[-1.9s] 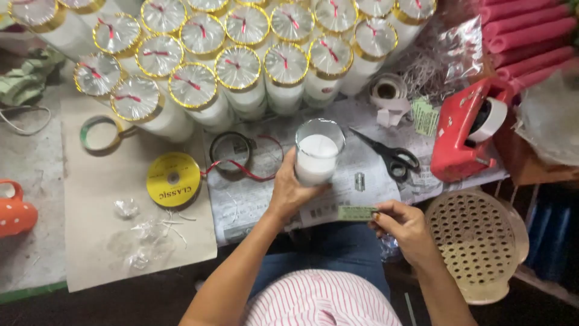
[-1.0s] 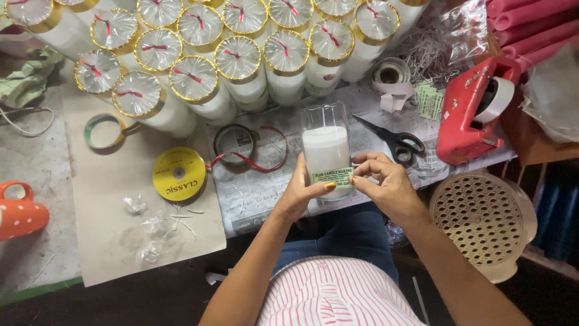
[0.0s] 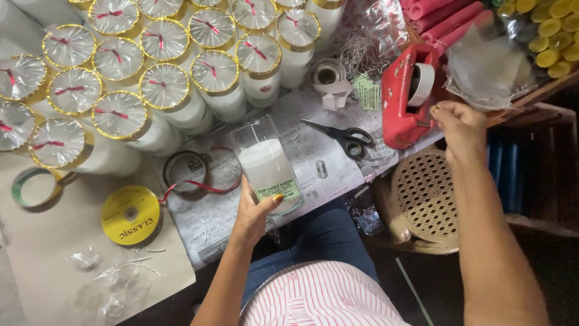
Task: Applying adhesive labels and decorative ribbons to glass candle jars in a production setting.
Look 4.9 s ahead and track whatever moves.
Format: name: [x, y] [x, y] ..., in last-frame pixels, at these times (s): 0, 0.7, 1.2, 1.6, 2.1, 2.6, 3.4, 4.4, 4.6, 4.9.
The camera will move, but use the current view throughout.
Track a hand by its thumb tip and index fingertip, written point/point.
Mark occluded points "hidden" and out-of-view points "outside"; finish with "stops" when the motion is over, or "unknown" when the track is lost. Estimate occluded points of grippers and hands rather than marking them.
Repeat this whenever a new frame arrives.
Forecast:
glass jar with white candle: [267, 167] [270, 162] [265, 166] [262, 169] [265, 169] [265, 170] [263, 159] [256, 171] [267, 160] [267, 144]
green printed label: [277, 191] [281, 187] [277, 191] [273, 196] [292, 186] [299, 180] [299, 161] [287, 171] hidden hidden
left hand: [280, 197]/[261, 162] [289, 192]/[265, 164] [288, 198]/[264, 166] [277, 202]/[266, 168] [282, 197]/[257, 161] [290, 196]/[272, 162] [302, 179]/[269, 147] [293, 187]/[259, 155] [292, 180]/[253, 144] [284, 163]/[251, 131]
right hand: [432, 110]/[434, 107] [335, 178]/[331, 183] [287, 186]/[306, 179] [313, 191]/[307, 167] [302, 207]/[304, 143] [421, 116]/[424, 117] [340, 185]/[333, 189] [281, 191]/[290, 194] [314, 185]/[315, 184] [347, 106]/[345, 101]

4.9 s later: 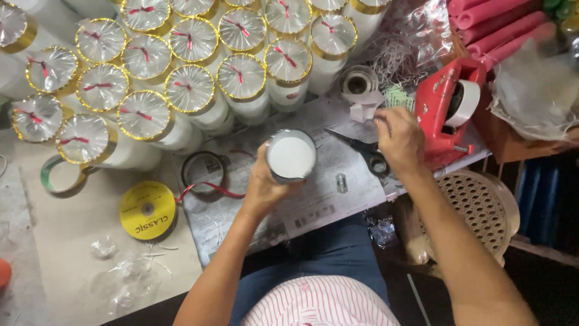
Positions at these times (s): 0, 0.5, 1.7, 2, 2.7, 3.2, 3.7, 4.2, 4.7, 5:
black scissors: [364, 149] [364, 149] [388, 154] [377, 145] [372, 141] [379, 146] stops
white backing paper piece: [363, 111] [346, 128] [343, 113] [344, 119] [412, 216] hidden hidden hidden hidden hidden
left hand: [305, 180]/[274, 142] [336, 193]/[333, 189] [337, 113]/[340, 117] [341, 118]/[340, 122] [411, 206]/[409, 202] [350, 134]/[352, 129] [351, 110]/[355, 102] [352, 111]/[352, 109] [349, 113]/[348, 114] [343, 110]/[341, 112]
right hand: [377, 122]/[376, 116] [363, 110]/[361, 109] [393, 169]/[391, 145] [386, 163]/[377, 146] [383, 159]/[377, 140] [348, 108]/[347, 105] [362, 107]/[355, 102] [357, 106]/[356, 106] [355, 109]/[352, 107] [354, 110]/[348, 106]

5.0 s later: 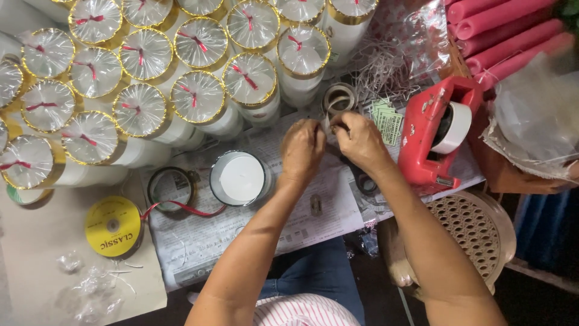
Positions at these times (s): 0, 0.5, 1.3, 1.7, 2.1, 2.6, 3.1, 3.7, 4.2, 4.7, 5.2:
glass jar with white candle: [241, 178] [241, 178] [241, 178] [241, 178] [241, 178] [241, 178] [241, 178] [246, 172] [257, 220] [250, 225] [244, 226]
green printed label: hidden hidden hidden hidden hidden hidden hidden hidden [264, 245] [259, 249] [251, 251]
small round sticker: hidden [337, 146] [302, 217] [265, 249] [263, 244] [264, 243] [261, 241] [301, 220] [258, 213] stops
left hand: [320, 128]/[319, 130] [319, 144]/[319, 139] [238, 235]/[235, 233] [255, 252]/[255, 240] [256, 253]/[256, 250] [255, 250]/[255, 247] [253, 250]/[253, 245] [266, 203]/[235, 148] [230, 190]/[269, 182] [224, 202]/[257, 188] [214, 209]/[254, 184]
right hand: [334, 128]/[328, 122] [338, 147]/[334, 145] [305, 219]/[303, 212] [273, 249]/[266, 244] [269, 243]/[265, 239] [272, 241]/[267, 233] [272, 239]/[270, 233] [310, 224]/[311, 219] [267, 213]/[268, 213] [257, 216]/[262, 215] [260, 218]/[271, 183]

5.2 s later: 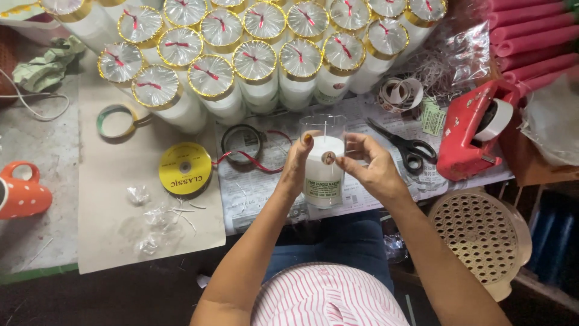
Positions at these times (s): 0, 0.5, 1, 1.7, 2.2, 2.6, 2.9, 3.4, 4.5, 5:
glass jar with white candle: [324, 163] [329, 152] [331, 137] stops
dark gold tape roll: [242, 146] [242, 146] [242, 146] [242, 146] [242, 146] [242, 146] [242, 146] [239, 142] [308, 201] [317, 205]
left hand: [313, 136]/[330, 136] [323, 140]/[333, 127] [275, 113]/[313, 109] [336, 239]/[342, 220] [326, 240]/[337, 218] [322, 227]/[324, 211] [223, 178]/[220, 169] [239, 157]/[239, 154] [285, 202]/[297, 198] [296, 220]/[306, 198]
right hand: [337, 160]/[345, 137] [330, 159]/[343, 130] [333, 165]/[350, 127] [326, 256]/[315, 238] [318, 250]/[312, 240] [304, 251]/[298, 228] [304, 236]/[295, 210] [313, 231]/[306, 207] [328, 195]/[315, 185] [345, 208]/[333, 192]

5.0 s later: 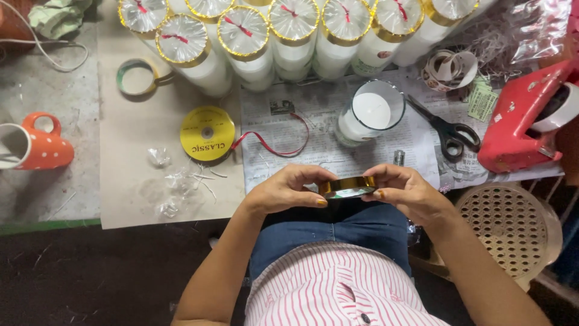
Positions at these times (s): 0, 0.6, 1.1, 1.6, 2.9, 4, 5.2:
dark gold tape roll: [347, 187] [353, 188] [347, 187] [351, 187] [341, 166] [323, 136] [310, 105]
left hand: [325, 202]/[338, 180] [336, 206]/[350, 180] [340, 190]/[347, 181] [346, 191]/[351, 180] [358, 186]/[353, 182] [343, 160]/[323, 167] [337, 127]/[318, 133]
right hand: [378, 193]/[365, 176] [382, 182]/[363, 175] [367, 183]/[356, 179] [368, 187]/[356, 180] [373, 166]/[371, 166] [401, 142]/[405, 148] [410, 137]/[414, 140]

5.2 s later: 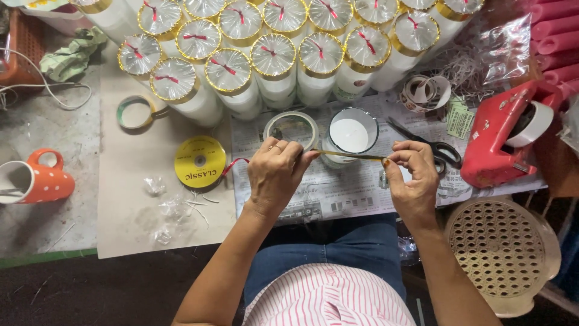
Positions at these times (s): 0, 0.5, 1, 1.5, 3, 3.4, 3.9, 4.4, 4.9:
glass jar with white candle: [349, 137] [349, 137] [349, 137] [348, 135] [350, 140] [349, 145] [349, 145] [348, 148] [348, 153]
dark gold tape roll: [290, 133] [292, 132] [294, 136] [290, 131] [277, 115] [302, 113] [297, 140] [297, 158] [290, 119]
left hand: [315, 153]/[298, 158] [317, 151]/[300, 156] [317, 156]/[301, 160] [315, 150]/[297, 155] [299, 138]/[287, 136] [323, 134]/[312, 130] [330, 157]/[317, 159] [331, 165]/[315, 173] [308, 145]/[296, 141]
right hand: [386, 159]/[390, 161] [382, 142]/[385, 144] [385, 147]/[382, 143] [330, 156]/[373, 110] [329, 157]/[374, 117] [340, 172]/[367, 116] [359, 173]/[347, 117] [327, 172]/[371, 130] [333, 175]/[364, 132]

